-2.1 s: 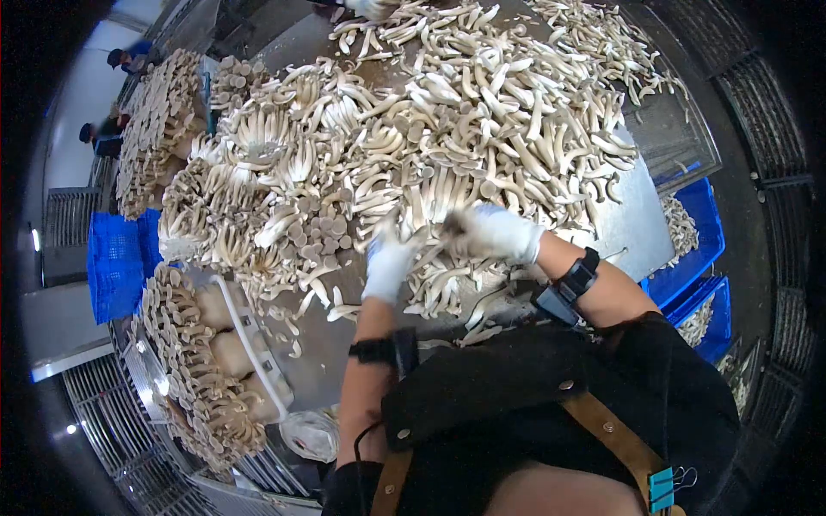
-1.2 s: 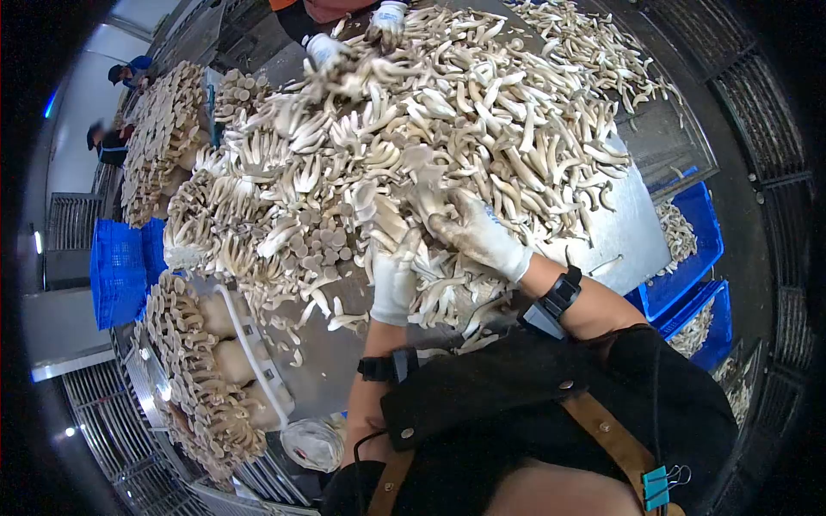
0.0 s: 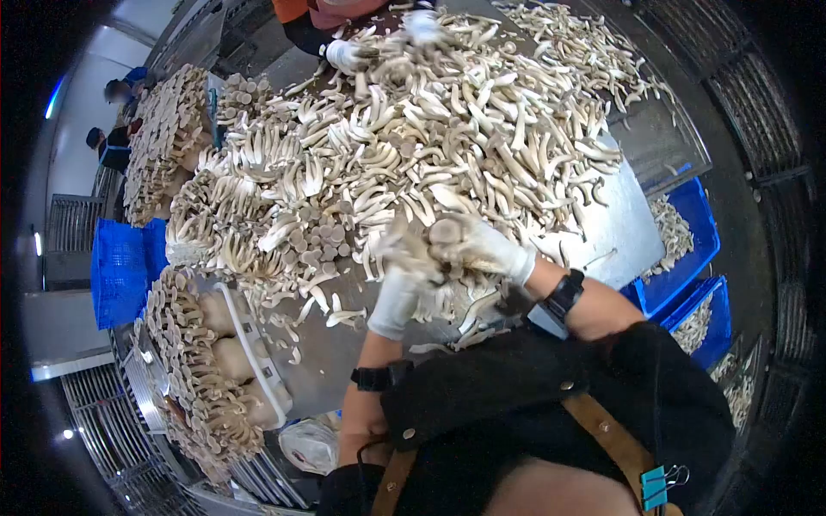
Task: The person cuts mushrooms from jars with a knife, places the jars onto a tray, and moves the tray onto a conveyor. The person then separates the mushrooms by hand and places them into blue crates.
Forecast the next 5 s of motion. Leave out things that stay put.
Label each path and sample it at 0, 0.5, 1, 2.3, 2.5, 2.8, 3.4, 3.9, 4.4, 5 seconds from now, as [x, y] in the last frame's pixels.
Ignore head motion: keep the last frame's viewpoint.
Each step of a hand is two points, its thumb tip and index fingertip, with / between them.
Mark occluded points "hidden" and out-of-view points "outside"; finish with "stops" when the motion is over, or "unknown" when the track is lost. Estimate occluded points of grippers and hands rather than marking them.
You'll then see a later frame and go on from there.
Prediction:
bunch of long-stemmed mushrooms: [423, 245] [422, 241] [436, 256] hidden hidden hidden hidden hidden hidden hidden
left hand: [408, 255]/[417, 254] [421, 259]/[429, 251] [404, 253]/[409, 245] [397, 275]/[362, 254] [415, 246]/[391, 227] [380, 245]/[369, 237] [418, 232]/[399, 211] [401, 236]/[400, 222] [412, 240]/[421, 232] [391, 256]/[395, 256]
right hand: [438, 245]/[433, 221] [431, 258]/[421, 232] [444, 274]/[425, 249] [490, 179]/[471, 154] [447, 310]/[440, 300] [455, 240]/[439, 217] [418, 235]/[404, 214] [413, 224]/[412, 218] [417, 243]/[417, 235] [388, 202]/[382, 191]

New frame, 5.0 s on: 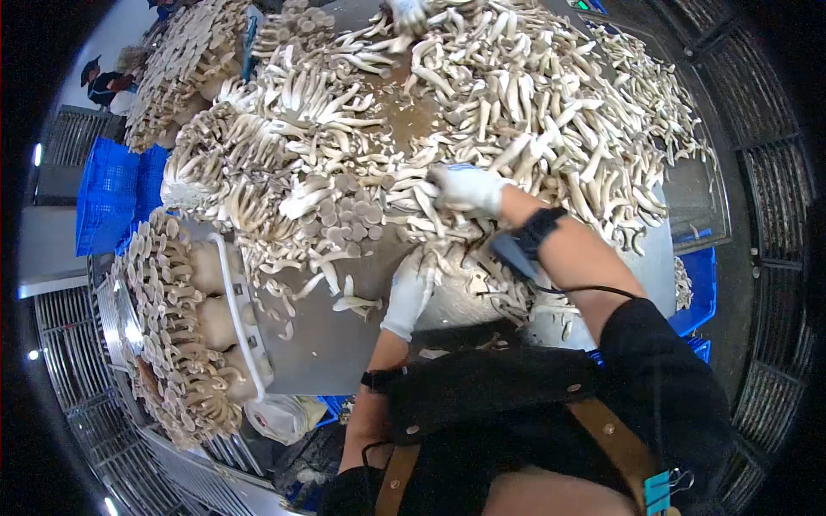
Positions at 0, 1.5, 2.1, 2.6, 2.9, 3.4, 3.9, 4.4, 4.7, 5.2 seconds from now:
mushroom cluster with grey-brown caps: [345, 217] [345, 217] [345, 217] [341, 211] [419, 144] [476, 270] [464, 251] [467, 253] [469, 246] [415, 246]
left hand: [432, 256]/[433, 254] [361, 320]/[346, 304] [492, 97]/[467, 78] [323, 189]/[338, 180] [378, 168]/[359, 127] [461, 298]/[459, 255] [449, 266]/[439, 239] [469, 273]/[456, 238] [448, 254]/[440, 243] [433, 250]/[428, 227]
right hand: [442, 195]/[436, 180] [509, 335]/[493, 315] [498, 130]/[488, 109] [410, 277]/[420, 219] [428, 170]/[413, 167] [480, 289]/[470, 256] [495, 257]/[489, 234] [489, 267]/[489, 232] [484, 263]/[486, 227] [528, 242]/[548, 202]

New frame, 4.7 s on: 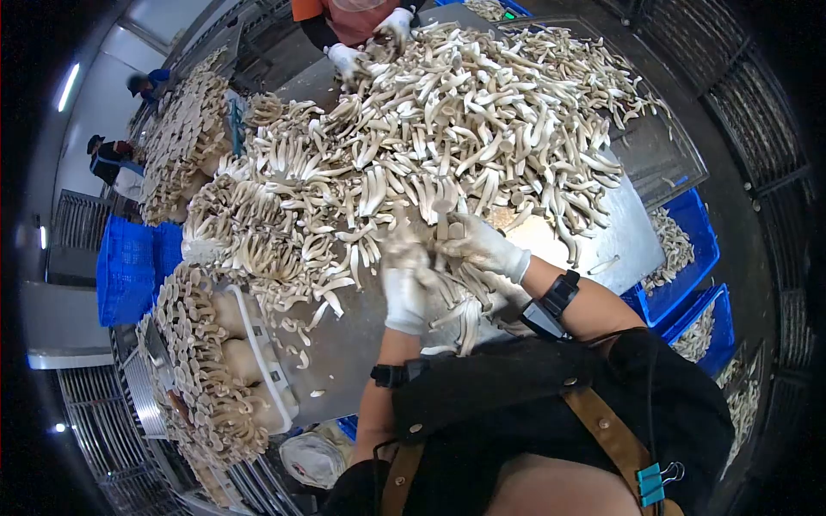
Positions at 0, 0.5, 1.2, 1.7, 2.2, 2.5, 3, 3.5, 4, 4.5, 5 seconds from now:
mushroom cluster with grey-brown caps: [429, 239] [387, 249] hidden hidden hidden hidden hidden hidden hidden hidden hidden
left hand: [415, 251]/[408, 245] [401, 249]/[395, 234] [454, 291]/[430, 256] [456, 279]/[437, 242] [451, 270]/[425, 237] [460, 272]/[436, 236] [441, 296]/[423, 256] [457, 279]/[444, 251] [485, 306]/[492, 277] [492, 300]/[492, 282] [476, 250]/[472, 230]
right hand: [439, 246]/[439, 220] [468, 218]/[474, 182] [498, 255]/[495, 238] [493, 248]/[491, 236] [520, 244]/[510, 210] [472, 270]/[465, 244] [592, 241]/[584, 227] [489, 292]/[473, 256] [521, 305]/[515, 284] [535, 277]/[541, 252] [517, 254]/[517, 232]

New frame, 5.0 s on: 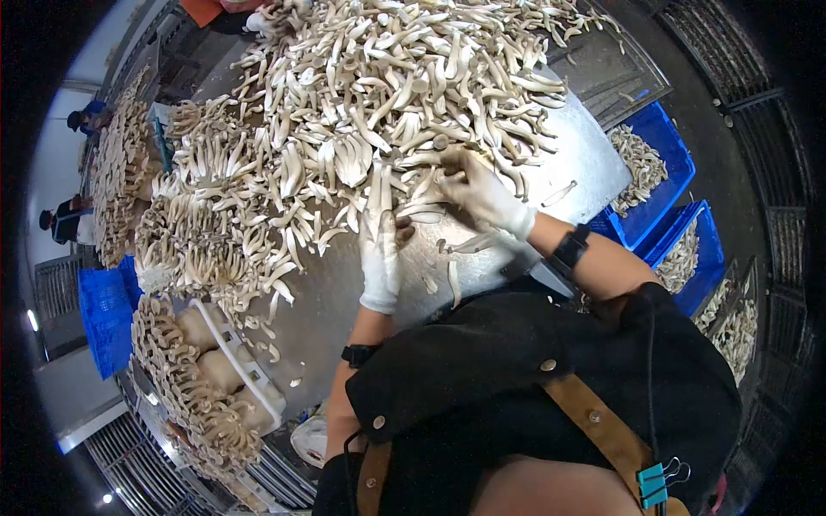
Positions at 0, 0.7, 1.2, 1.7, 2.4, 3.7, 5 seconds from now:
small white-stemmed mushroom cluster: [351, 159] [351, 155] [341, 172] [339, 178] [349, 189] hidden hidden
left hand: [390, 210]/[386, 187] [372, 164]/[334, 145] [344, 192]/[324, 167] [351, 208]/[335, 185] [345, 206]/[342, 184] [299, 173]/[305, 167] [389, 275]/[341, 257]
right hand: [443, 202]/[441, 177] [442, 147]/[437, 130] [346, 169]/[350, 142] [350, 204]/[349, 167] [355, 197]/[348, 176] [401, 184]/[379, 159] [443, 195]/[445, 126]

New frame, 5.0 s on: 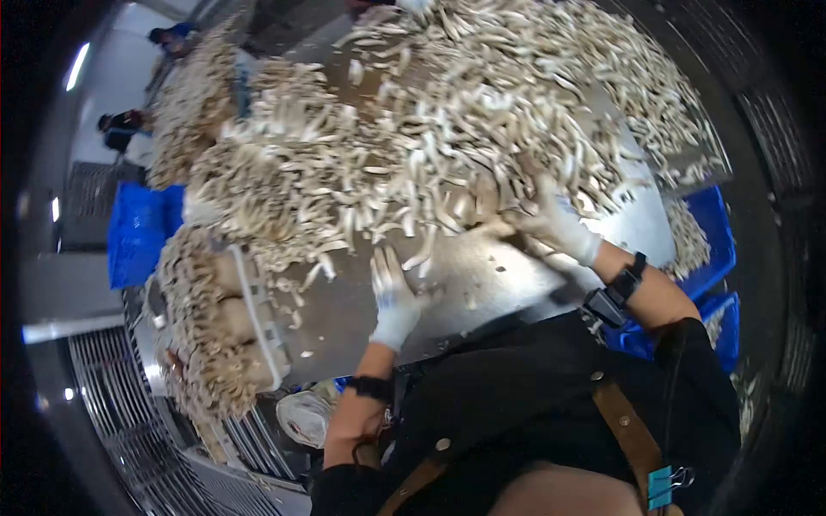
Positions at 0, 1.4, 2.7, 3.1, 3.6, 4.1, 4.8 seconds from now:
handful of beige mushrooms: hidden hidden [421, 210] [415, 197] [404, 200] [413, 196] hidden
left hand: [439, 281]/[398, 250] [258, 230]/[265, 225] [424, 218]/[415, 197] [426, 208]/[405, 180] [390, 200]/[401, 195] [408, 222]/[413, 228] [426, 203]/[410, 176]
right hand: [513, 224]/[530, 161] [377, 124]/[373, 112] [429, 222]/[427, 182] [427, 203]/[420, 173] [415, 199]/[413, 181] [417, 210]/[411, 188] [452, 148]/[458, 125]

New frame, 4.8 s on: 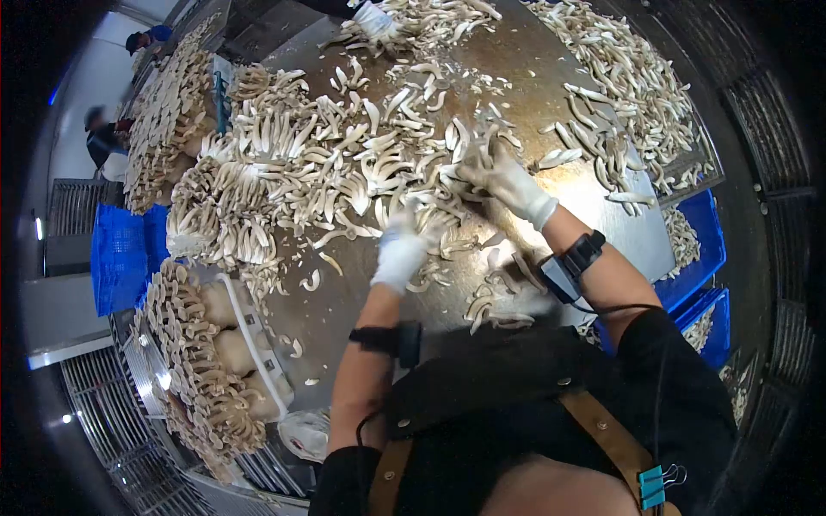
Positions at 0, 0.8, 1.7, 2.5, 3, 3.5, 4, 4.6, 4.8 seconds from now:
small bunch of pale mushrooms: [432, 206] [416, 207] [465, 227] [516, 267] [416, 215] hidden hidden hidden hidden
small bunch of pale mushrooms: hidden hidden hidden hidden [387, 171] [413, 140] [395, 186] [404, 193] [402, 190]
left hand: [433, 231]/[414, 201] [393, 219]/[395, 203] [470, 228]/[477, 210] [510, 265]/[510, 252] [421, 224]/[412, 206] [429, 145]/[411, 129] [406, 198]/[411, 186] [409, 201]/[417, 187] [402, 194]/[406, 184]
right hand: [465, 176]/[469, 149] [436, 211]/[433, 188] [491, 236]/[500, 209] [567, 263]/[552, 252] [477, 299]/[462, 285] [449, 154]/[453, 138] [435, 174]/[438, 179] [433, 203]/[426, 170] [434, 191]/[423, 175]

